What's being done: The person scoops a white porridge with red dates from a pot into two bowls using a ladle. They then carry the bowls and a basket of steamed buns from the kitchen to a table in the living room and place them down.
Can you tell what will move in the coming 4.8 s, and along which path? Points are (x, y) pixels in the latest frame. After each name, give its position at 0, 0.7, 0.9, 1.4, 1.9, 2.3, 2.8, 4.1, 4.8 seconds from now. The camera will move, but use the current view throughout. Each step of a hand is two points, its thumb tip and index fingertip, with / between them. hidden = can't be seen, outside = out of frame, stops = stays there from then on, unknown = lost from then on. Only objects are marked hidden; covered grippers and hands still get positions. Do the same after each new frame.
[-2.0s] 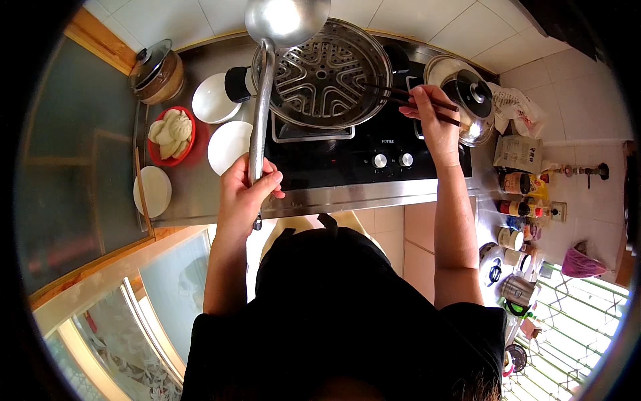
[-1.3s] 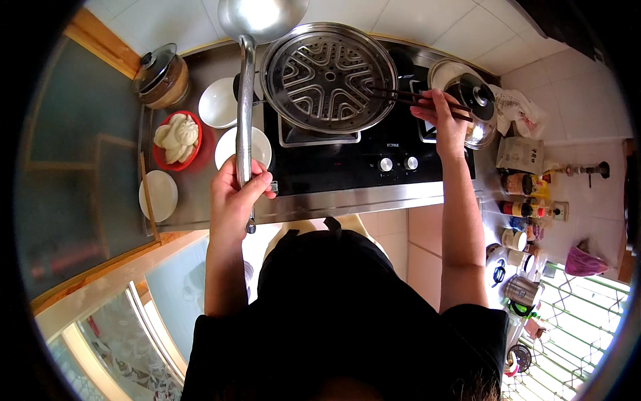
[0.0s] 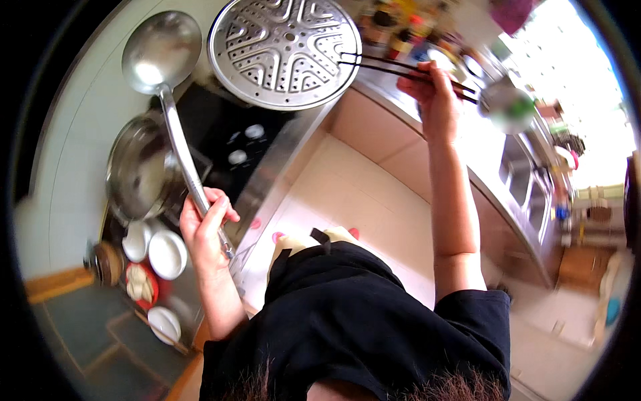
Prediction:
perforated steel steamer plate: (286, 44) (518, 145) (519, 158) (497, 139) (494, 138) (494, 138) (494, 138) hidden hidden
pair of dark chopsticks: (406, 71) (537, 198) (537, 204) (523, 164) (529, 141) (485, 133) (478, 136) hidden hidden
long steel ladle: (174, 125) (486, 104) (496, 104) (495, 110) (491, 125) (464, 141) (444, 162) (153, 135) (166, 136)
left hand: (223, 198)/(216, 196) (472, 157)/(469, 154) (484, 148)/(481, 145) (494, 150)/(491, 148) (496, 167)/(494, 167) (477, 190)/(474, 191) (462, 206)/(459, 206) (198, 259)/(198, 273) (128, 224)/(139, 222)
right hand: (438, 65)/(421, 67) (547, 202)/(541, 200) (546, 205)/(540, 204) (528, 159)/(523, 160) (527, 136)/(527, 136) (484, 140)/(483, 137) (479, 145)/(476, 135) (184, 113)/(156, 115) (178, 124)/(181, 118)

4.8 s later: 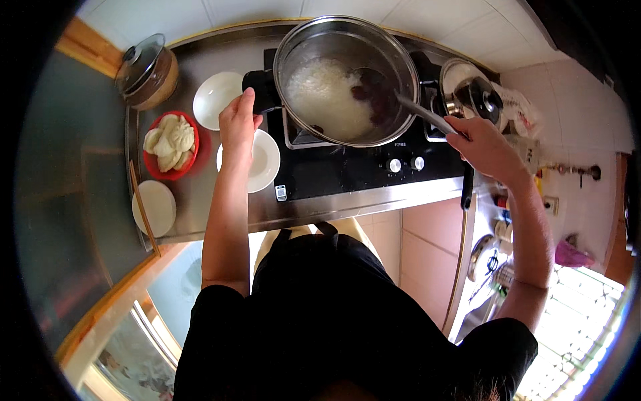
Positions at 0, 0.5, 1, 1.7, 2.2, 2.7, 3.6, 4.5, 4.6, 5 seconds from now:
long steel ladle: (416, 108) (370, 109) (417, 98) (381, 122) (388, 104) (414, 125) (413, 116) (390, 122) (391, 120) (405, 112)
steel pot with black handles: (346, 82) (346, 82) (351, 82) (354, 83) (358, 84) (357, 86) (371, 95) stops
white bowl: (256, 160) (256, 160) (256, 160) (256, 160) (256, 160) (256, 160) (256, 160) (254, 179) (254, 177) (258, 157)
left hand: (250, 89)/(256, 97) (250, 90)/(256, 109) (246, 90)/(250, 113) (247, 93)/(250, 100) (255, 100)/(253, 91) (252, 100)/(248, 92) (227, 176)/(218, 171) (240, 209)/(234, 183) (238, 207)/(231, 180) (226, 181)/(230, 158)
right hand: (450, 135)/(444, 123) (438, 106)/(391, 111) (439, 120)/(435, 112) (412, 142)/(404, 137) (401, 122)/(398, 117) (425, 154)/(426, 147) (422, 150)/(420, 144) (420, 127)/(407, 125) (421, 126)/(409, 123) (461, 130)/(444, 125)

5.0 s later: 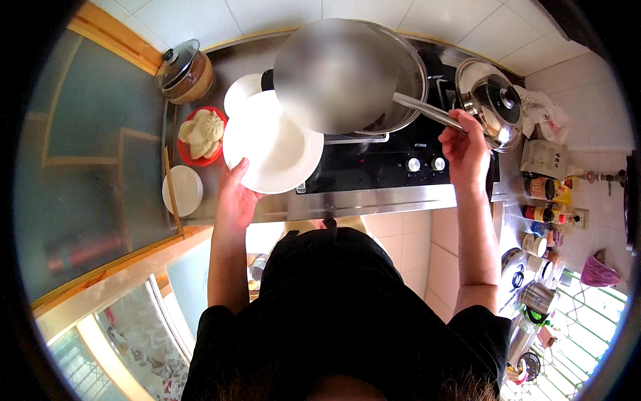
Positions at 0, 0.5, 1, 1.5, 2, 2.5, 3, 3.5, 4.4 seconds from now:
long steel ladle: (411, 102) (436, 92) (431, 92) (420, 96) (419, 104) (394, 110) (393, 95) (439, 77) (411, 98)
white bowl: (273, 143) (287, 115) (314, 89) (304, 95) (279, 108) (268, 112) (265, 105) (276, 99) (301, 92)
left hand: (241, 159)/(250, 143) (253, 123)/(259, 115) (277, 84)/(286, 92) (269, 98)/(276, 96) (246, 119)/(247, 106) (233, 123)/(236, 111) (230, 117)/(242, 106) (240, 109)/(252, 100) (257, 95)/(273, 89)
right hand: (467, 117)/(451, 114) (522, 121)/(504, 116) (532, 137)/(509, 127) (497, 201)/(489, 182) (436, 130)/(431, 120) (442, 103)/(432, 106) (452, 107)/(438, 105) (528, 101)/(511, 98) (488, 200)/(478, 195)

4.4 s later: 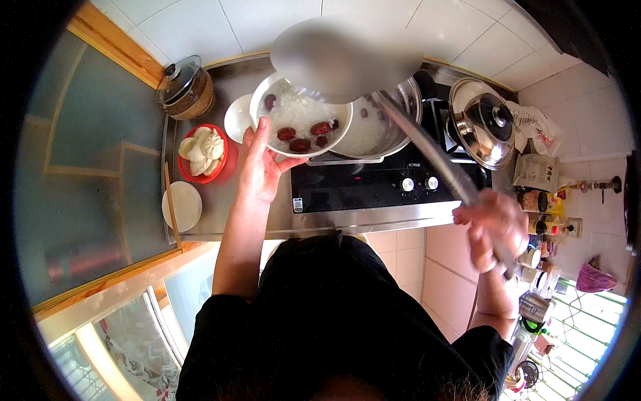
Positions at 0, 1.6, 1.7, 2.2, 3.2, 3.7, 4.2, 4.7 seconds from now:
long steel ladle: (406, 125) (417, 110) (419, 116) (418, 100) (380, 117) stops
white bowl: (301, 115) (291, 126) (292, 128) (275, 139) (250, 200) stops
white bowl: (237, 117) (237, 117) (237, 117) (237, 117) (237, 117) (237, 117) (229, 146) (311, 206)
left hand: (259, 119)/(273, 112) (253, 136)/(263, 127) (253, 138)/(263, 129) (237, 156)/(255, 142) (234, 217)/(244, 209) (231, 211)/(242, 209) (207, 210)/(209, 204) (259, 191)/(265, 185)
right hand: (474, 223)/(466, 218) (513, 181)/(494, 164) (499, 209)/(485, 186) (491, 139)/(473, 130) (274, 186)/(273, 177) (268, 178)/(266, 173) (276, 137)/(272, 144) (345, 216)/(344, 224)

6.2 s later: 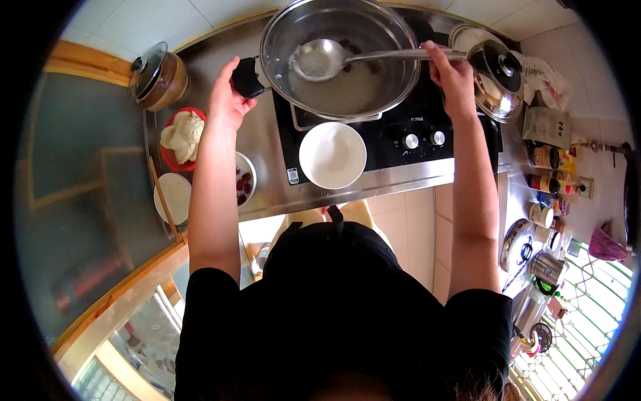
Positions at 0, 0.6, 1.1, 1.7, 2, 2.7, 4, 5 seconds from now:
long steel ladle: (376, 55) (375, 44) (372, 53) (378, 52) (334, 58) (371, 86) (368, 135) (360, 207)
steel pot with black handles: (340, 58) (339, 58) (332, 48) (334, 46) (337, 47) (336, 52) (340, 55) (342, 58)
left hand: (236, 60)/(246, 68) (233, 57)/(248, 63) (226, 49)/(240, 57) (227, 49)/(242, 59) (230, 49)/(245, 60) (230, 54)/(246, 65) (241, 47)/(255, 61) (244, 40)/(256, 53)
right hand: (431, 48)/(426, 57) (440, 23)/(429, 26) (441, 39)/(431, 37) (399, 92)/(393, 79) (367, 120)/(355, 104) (395, 141)/(391, 130) (420, 169)/(404, 159) (367, 251)/(366, 243)

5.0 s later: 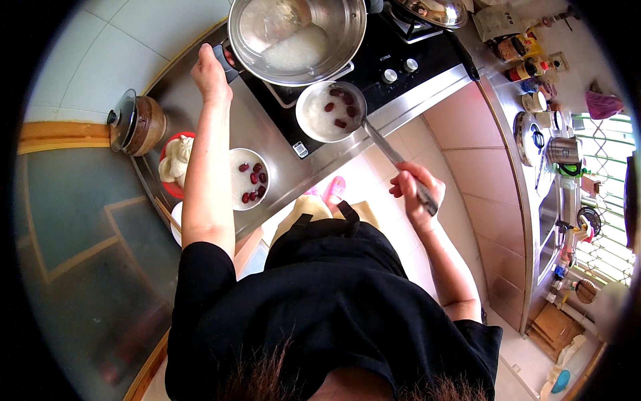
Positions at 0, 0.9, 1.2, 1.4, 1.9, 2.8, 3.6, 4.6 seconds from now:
long steel ladle: (376, 138) (347, 47) (332, 65) (324, 66) (367, 74) (370, 142) (348, 32) (315, 8)
right hand: (403, 173)/(397, 168) (363, 87)/(359, 77) (350, 83)/(347, 77) (372, 69)/(360, 70) (431, 90)/(416, 87) (393, 197)/(389, 188) (356, 63)/(354, 52) (334, 27)/(330, 24)

